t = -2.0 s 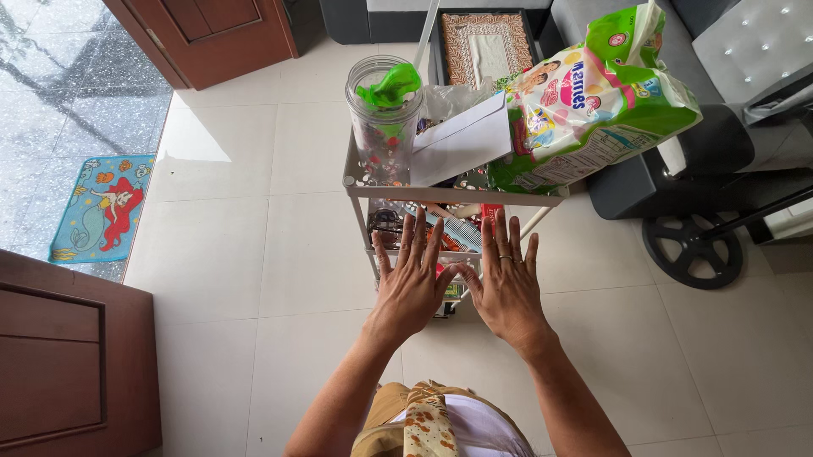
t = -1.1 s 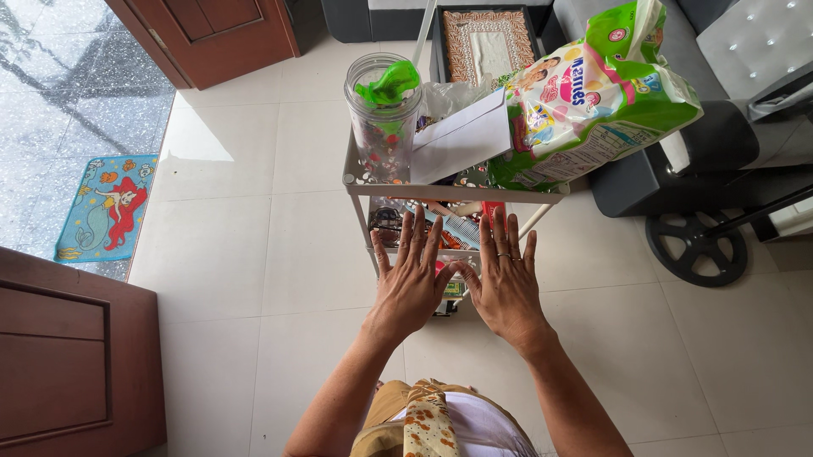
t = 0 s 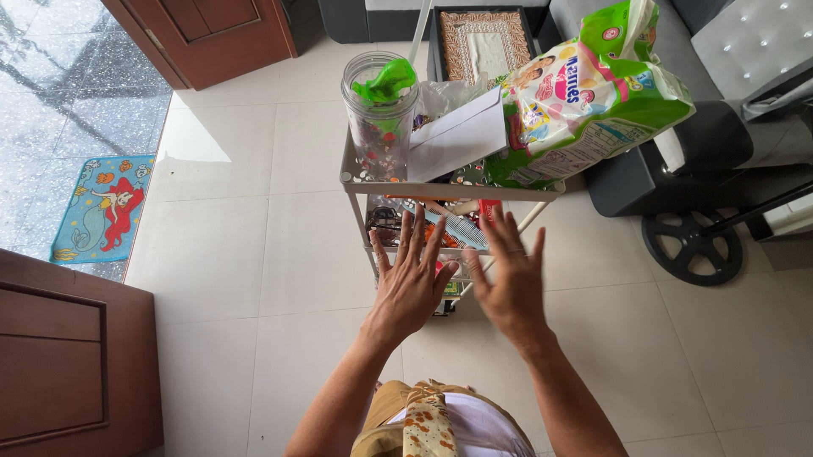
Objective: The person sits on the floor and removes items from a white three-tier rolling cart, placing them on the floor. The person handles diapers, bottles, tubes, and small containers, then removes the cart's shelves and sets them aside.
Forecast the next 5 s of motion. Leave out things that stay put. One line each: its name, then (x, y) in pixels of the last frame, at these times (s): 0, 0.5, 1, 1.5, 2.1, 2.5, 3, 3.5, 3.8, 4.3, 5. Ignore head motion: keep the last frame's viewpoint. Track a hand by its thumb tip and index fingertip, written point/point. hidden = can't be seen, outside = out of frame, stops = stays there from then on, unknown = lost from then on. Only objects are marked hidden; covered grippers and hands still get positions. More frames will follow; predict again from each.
green Merries diaper pack: (586, 98) (588, 98) (613, 108) (672, 120) (671, 155) (652, 197) (531, 272) (494, 310) (492, 332) (464, 353) (461, 363)
white envelopes: (457, 135) (457, 135) (460, 135) (480, 143) (474, 157) (493, 226) (470, 311) (476, 358) (476, 374) (451, 381) (453, 386)
left hand: (454, 264)/(440, 218) (475, 217)/(466, 163) (444, 179)/(447, 155) (455, 189)/(460, 167) (433, 192)/(434, 180) (443, 219)/(452, 198) (459, 298)/(436, 293) (466, 341)/(426, 308) (456, 362)/(445, 332) (442, 376)/(434, 353) (450, 374)/(439, 355)
right hand: (468, 258)/(487, 217) (544, 155)/(679, 134) (596, 145)/(700, 144) (646, 171)/(760, 192) (657, 219)/(761, 222) (648, 262)/(699, 231) (538, 323)/(575, 286) (480, 352)/(488, 328) (485, 372)/(492, 341) (461, 384)/(465, 362) (460, 379)/(469, 358)

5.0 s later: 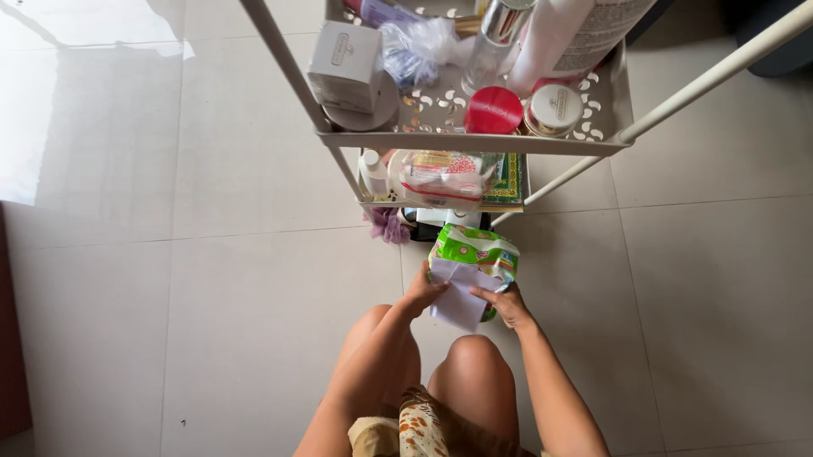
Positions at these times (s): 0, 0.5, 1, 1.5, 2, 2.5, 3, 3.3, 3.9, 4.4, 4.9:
green Merries diaper pack: (475, 263) (471, 283) (466, 294) (448, 312) stops
white envelopes: (462, 292) (464, 298) (465, 300) (442, 322) stops
clear zip bag with red print: (441, 176) (441, 176) (441, 176) (436, 181) (419, 259) (406, 281) (372, 321) stops
yellow tube with white cap: hidden hidden hidden hidden (452, 162) (449, 159) (433, 289) (426, 293) (372, 273) stops
small white bottle: (373, 173) (373, 173) (373, 173) (373, 173) (373, 173) (373, 173) (373, 173) (378, 198) (388, 258) (382, 289) (385, 297)
left hand: (457, 277)/(441, 251) (463, 293)/(437, 278) (452, 294)/(435, 285) (413, 237)/(382, 208) (396, 279)/(397, 272) (393, 287)/(377, 269) (420, 221)/(381, 189) (410, 177)/(366, 151) (405, 266)/(402, 247) (405, 301)/(423, 295) (409, 310)/(408, 287)
right hand: (471, 287)/(484, 259) (472, 301)/(473, 292) (479, 280)/(506, 259) (475, 180)/(474, 182) (460, 250)/(458, 236) (457, 174)/(472, 142) (446, 304)/(445, 277) (443, 307)/(440, 285) (456, 163)/(470, 160) (441, 117)/(443, 103) (419, 147)/(438, 130)

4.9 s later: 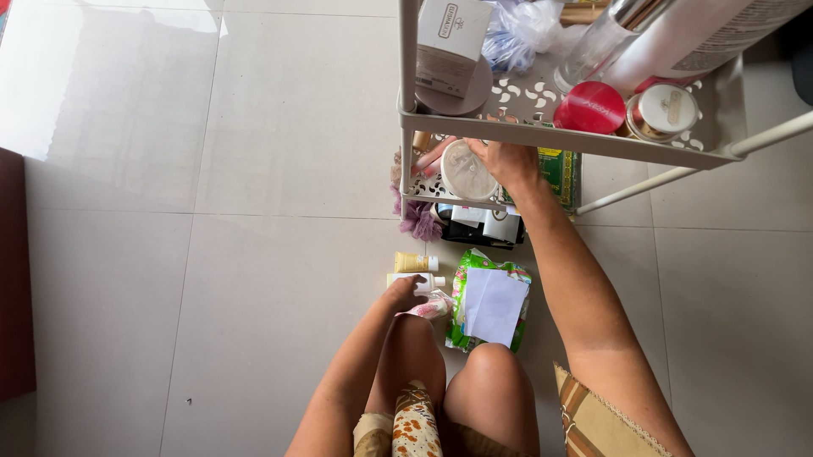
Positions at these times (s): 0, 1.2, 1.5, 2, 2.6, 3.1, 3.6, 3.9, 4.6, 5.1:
round white lidded tub: (469, 170) (469, 170) (469, 170) (461, 152) (443, 283) (446, 312) (439, 307) stops
green book with gold trim: (554, 178) (554, 178) (554, 178) (535, 161) (518, 175) (516, 208) (482, 314) (485, 307) stops
pink lip gloss tubes: (433, 157) (433, 157) (433, 157) (433, 157) (433, 157) (433, 157) (433, 157) (467, 148) (480, 160) (486, 156)
small white cosmetic tubes: hidden hidden hidden hidden hidden hidden (533, 180) (518, 172) stops
left hand: (429, 299)/(429, 276) (421, 268)/(427, 259) (439, 250)/(441, 235) (455, 156)/(430, 139) (437, 283)/(431, 260) (432, 297)/(435, 285) (453, 244)/(462, 238) (448, 164)/(443, 148) (476, 180)/(476, 156) (486, 171)/(473, 162)
right hand: (467, 137)/(487, 122) (463, 280)/(467, 265) (462, 282)/(476, 254) (524, 148)/(574, 127) (505, 176)/(561, 148) (528, 219)/(540, 195) (493, 294)/(493, 286) (524, 192)/(539, 142) (515, 183)/(531, 143) (507, 170)/(519, 147)

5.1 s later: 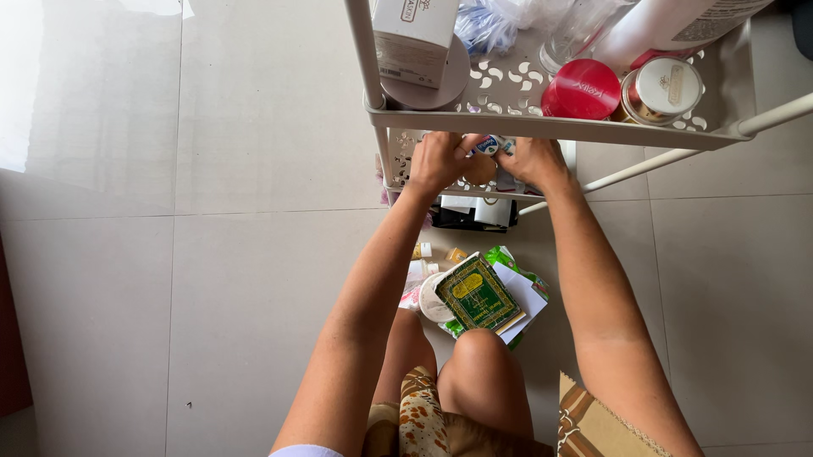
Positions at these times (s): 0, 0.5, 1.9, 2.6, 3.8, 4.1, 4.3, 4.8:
pink lip gloss tubes: (470, 142) (476, 141) (521, 290) (539, 272) (520, 259) stops
small white cosmetic tubes: (503, 147) (513, 170) (550, 269) (550, 277) (560, 251) stops
round beige powder puff: (480, 169) (480, 169) (480, 169) (480, 169) (490, 158) (486, 146) (500, 227) hidden
flat blue-gray packet: (511, 182) (511, 182) (511, 182) (511, 182) (519, 161) (515, 157) (521, 147) (557, 262)
left hand: (474, 153)/(459, 145) (483, 156)/(462, 129) (513, 302)/(524, 292) (542, 289)/(543, 275) (487, 165)/(486, 138) (490, 150)/(482, 144) (500, 236)/(505, 214) (501, 257)/(500, 245)
right hand: (496, 150)/(508, 123) (493, 153)/(498, 154) (532, 286)/(551, 275) (539, 289)/(539, 271) (531, 180)/(536, 150) (525, 178)/(535, 151) (525, 170)/(537, 145) (539, 270)/(555, 253)

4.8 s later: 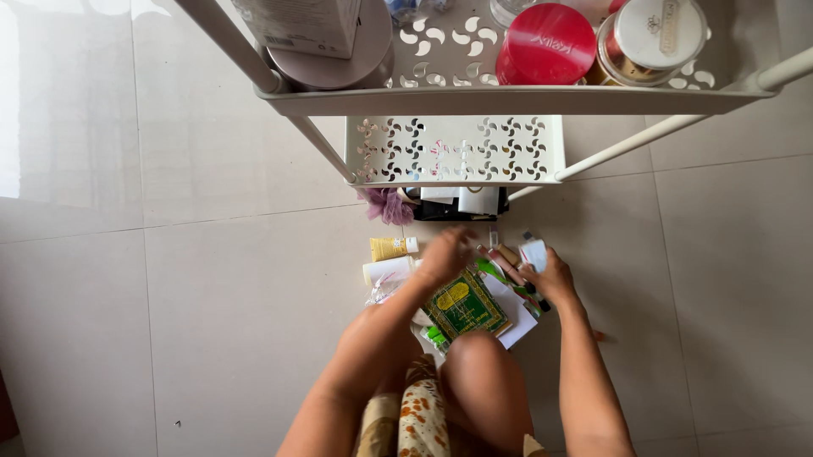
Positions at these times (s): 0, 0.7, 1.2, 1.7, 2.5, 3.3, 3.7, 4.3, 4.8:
bundle of black bag, packets and scrunchies: (455, 203) (455, 203) (442, 207) (435, 226) (506, 357) (577, 369) (545, 314) stops
fluffy black scrunchie: hidden hidden hidden hidden (438, 257) (438, 257) (438, 234) (454, 281) (454, 281)
white tiered rolling cart: (495, 103) (495, 103) (495, 103) (495, 103) (495, 103) (495, 103) (495, 103) (492, 161) (462, 115)
left hand: (473, 254)/(471, 241) (418, 191)/(390, 169) (436, 184)/(425, 173) (425, 209)/(404, 200) (488, 400)/(454, 371) (496, 340)/(505, 329) (395, 236)/(351, 203) (367, 228)/(369, 224) (347, 215)/(349, 209)
right hand: (515, 265)/(532, 244) (486, 218)/(490, 216) (454, 195)/(470, 172) (458, 216)/(484, 194) (554, 399)/(569, 362) (603, 360)/(619, 341) (442, 237)/(456, 206) (523, 277)/(532, 276) (512, 182)/(523, 184)

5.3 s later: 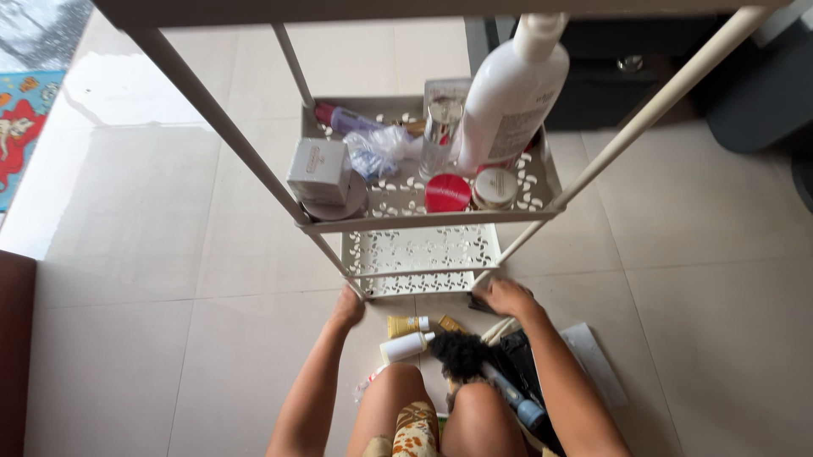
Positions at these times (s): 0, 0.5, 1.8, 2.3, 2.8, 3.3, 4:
white tiered rolling cart: (429, 221) (421, 206) stops
large white pump bottle: (512, 99) (471, 90) (553, 310) (559, 304) (548, 300) stops
clear bottle with silver cap: (440, 137) (415, 124) (527, 303) (536, 297) (551, 292) stops
white cosmetic box: (319, 170) (319, 170) (319, 170) (319, 170) (319, 170) (351, 158) (386, 146)
crumpled plastic bag with blue contents: (379, 150) (379, 150) (379, 150) (379, 150) (379, 150) (384, 144) (434, 113)
left hand: (366, 287)/(367, 271) (439, 126)/(396, 69) (523, 318)/(529, 306) (525, 325)/(538, 310) (411, 187)/(398, 148) (365, 183)/(350, 108) (386, 176)/(379, 119)
right hand: (469, 286)/(481, 288) (457, 43)/(480, 15) (547, 363)/(559, 320) (567, 332)/(573, 311) (456, 186)/(483, 131) (397, 198)/(400, 114) (393, 174)/(391, 123)

